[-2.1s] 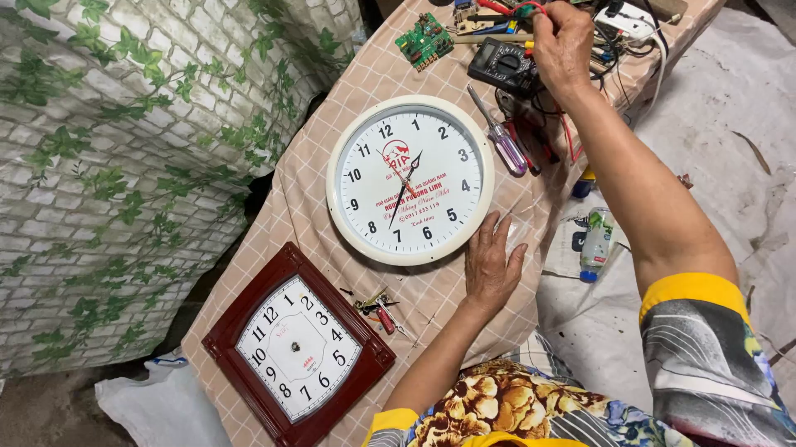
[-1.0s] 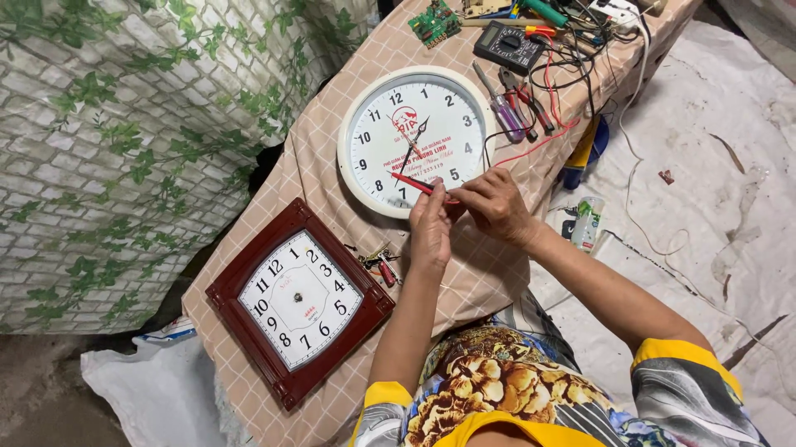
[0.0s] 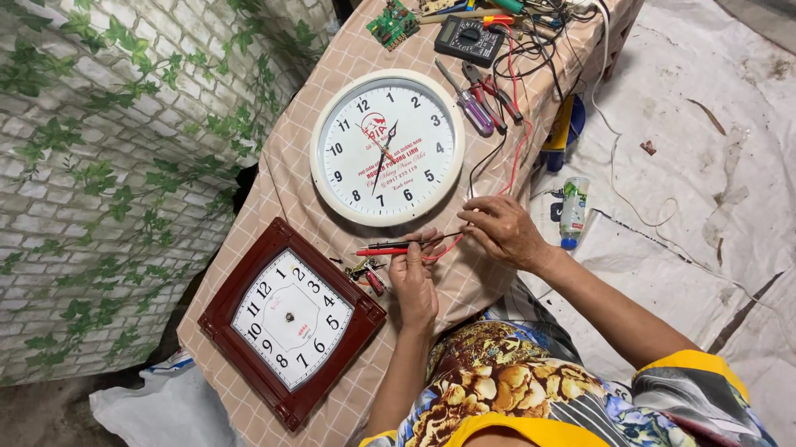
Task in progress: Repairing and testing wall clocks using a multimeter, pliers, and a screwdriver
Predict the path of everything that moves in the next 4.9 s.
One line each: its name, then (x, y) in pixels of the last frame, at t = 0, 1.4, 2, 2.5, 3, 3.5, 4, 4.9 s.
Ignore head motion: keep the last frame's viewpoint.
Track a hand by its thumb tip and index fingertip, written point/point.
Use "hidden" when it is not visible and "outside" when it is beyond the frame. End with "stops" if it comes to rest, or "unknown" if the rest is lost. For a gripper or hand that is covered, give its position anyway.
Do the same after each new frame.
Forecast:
red and black multimeter probes: (393, 248) (405, 245) stops
left hand: (415, 246)/(421, 239) (422, 242)/(438, 237) stops
right hand: (466, 227)/(459, 217) (510, 68)/(502, 51) (552, 49)/(542, 41) (549, 72)/(543, 69) (576, 61)/(552, 33) (520, 52)/(527, 48) (526, 63)/(527, 54) (527, 62)/(524, 45)

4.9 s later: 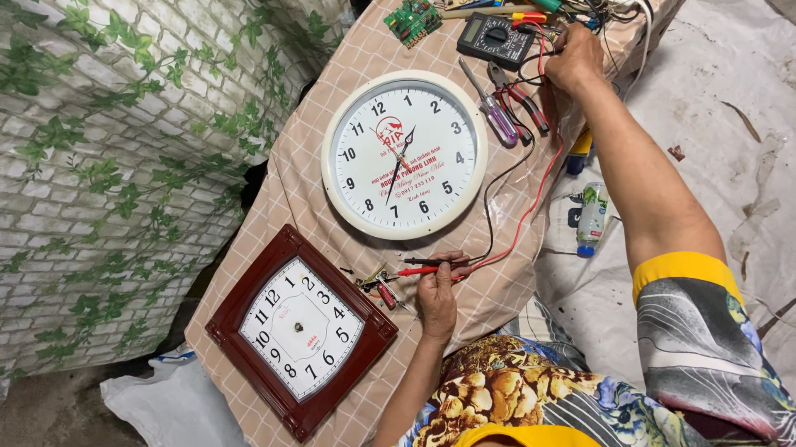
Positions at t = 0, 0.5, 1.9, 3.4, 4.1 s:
red and black multimeter probes: (427, 266) (425, 266) (417, 272) (487, 113) (461, 65)
left hand: (444, 262)/(460, 256) (445, 262)/(460, 256) (424, 276)/(428, 272) (456, 277)/(453, 253) (391, 353)/(386, 334)
right hand: (560, 67)/(558, 49) (573, 29)/(576, 27) (449, 267)/(438, 257) (504, 133)/(494, 119) (476, 65)/(486, 65)

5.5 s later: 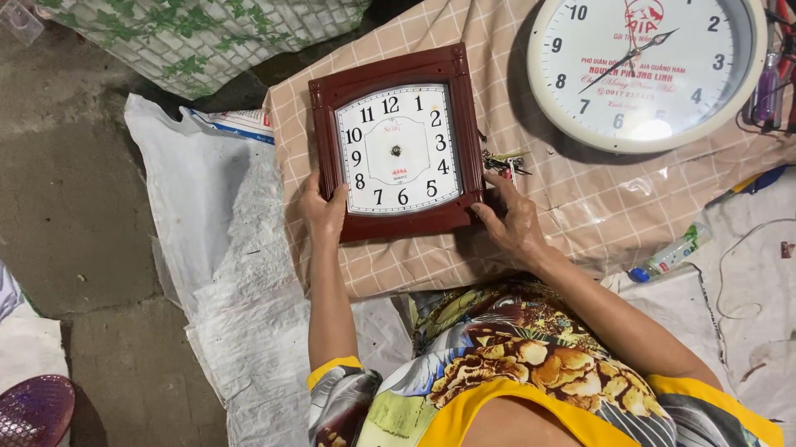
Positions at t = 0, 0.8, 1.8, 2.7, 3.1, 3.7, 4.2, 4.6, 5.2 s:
left hand: (342, 186)/(322, 167) (391, 149)/(389, 148) (389, 147)/(388, 145) (388, 150)/(385, 151) (388, 149)/(387, 148) (388, 148)/(385, 146) (383, 157)/(380, 151) (389, 151)/(383, 152) (385, 149)/(385, 148)
right hand: (472, 204)/(484, 173) (477, 215)/(479, 187) (489, 215)/(489, 192) (509, 191)/(511, 170) (513, 190)/(512, 168) (513, 184)/(511, 163) (513, 190)/(512, 170) (514, 193)/(515, 173) (517, 188)/(518, 169)

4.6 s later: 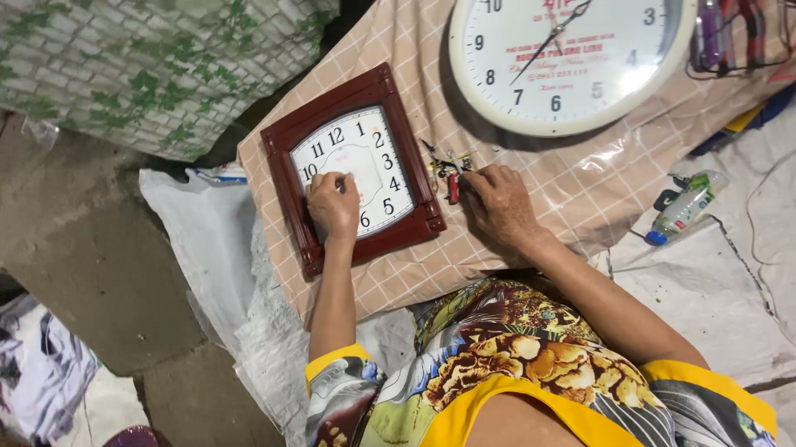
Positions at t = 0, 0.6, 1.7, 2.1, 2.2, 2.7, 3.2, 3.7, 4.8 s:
square dark red wall clock: (350, 174) (350, 174) (350, 174) (350, 174) (350, 174) (350, 174) (350, 174) (350, 172) (366, 173)
left hand: (350, 179)/(344, 181) (346, 178)/(345, 178) (338, 182)/(341, 177) (349, 177)/(345, 179) (349, 179)/(346, 180) (345, 179)/(346, 179) (348, 176)/(345, 176) (301, 203)/(283, 189) (336, 242)/(304, 239)
right hand: (472, 195)/(466, 177) (471, 190)/(465, 173) (475, 193)/(466, 176) (474, 194)/(465, 175) (474, 194)/(466, 177) (471, 188)/(465, 172) (473, 189)/(462, 172) (476, 191)/(464, 172) (706, 108)/(718, 82)

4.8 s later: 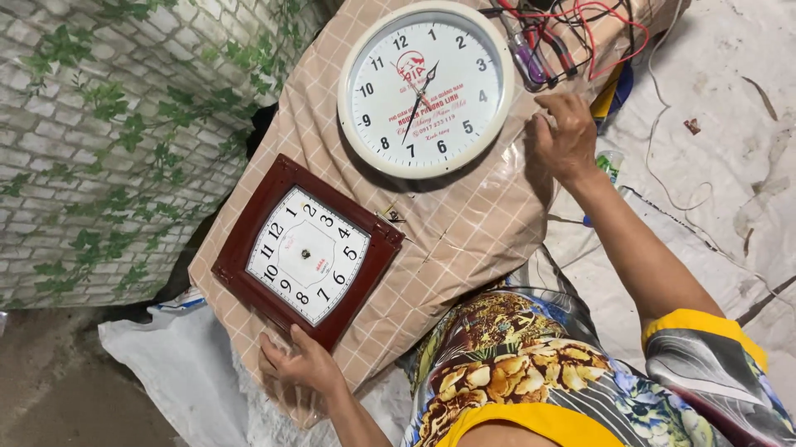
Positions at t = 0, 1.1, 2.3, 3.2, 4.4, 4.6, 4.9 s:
red and black handled pliers: (547, 41) (547, 34) (569, 91) (361, 285) (252, 275) stops
left hand: (291, 325)/(263, 333) (435, 267)/(436, 258) (438, 265)/(440, 255) (390, 288)/(385, 270) (253, 263)/(264, 263) (252, 263)/(255, 275) (250, 260)/(251, 281)
right hand: (541, 117)/(538, 98) (546, 47)/(561, 35) (592, 99)/(587, 84) (393, 262)/(380, 254) (266, 275)/(275, 269) stops

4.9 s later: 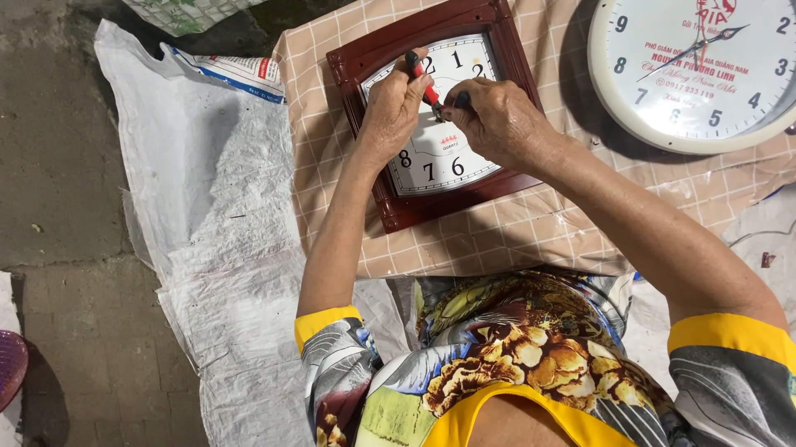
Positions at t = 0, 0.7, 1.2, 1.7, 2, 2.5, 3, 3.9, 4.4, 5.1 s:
red and black handled pliers: (434, 96) (433, 95) (435, 91) (433, 86) (437, 86) (439, 90) (438, 98) (448, 86) (438, 102) (443, 95)
left hand: (426, 78)/(406, 102) (454, 117)/(425, 69) (461, 119)/(431, 73) (451, 125)/(423, 50) (444, 128)/(434, 58) (455, 117)/(435, 57) (458, 113)/(431, 62) (442, 54)/(443, 103) (442, 102)/(440, 73) (458, 97)/(390, 48)
right hand: (444, 108)/(454, 107) (448, 119)/(454, 107) (455, 127)/(444, 50) (442, 130)/(410, 44) (436, 130)/(418, 42) (428, 133)/(420, 42) (424, 134)/(414, 45) (426, 118)/(454, 34) (476, 75)/(452, 62) (481, 83)/(479, 71)

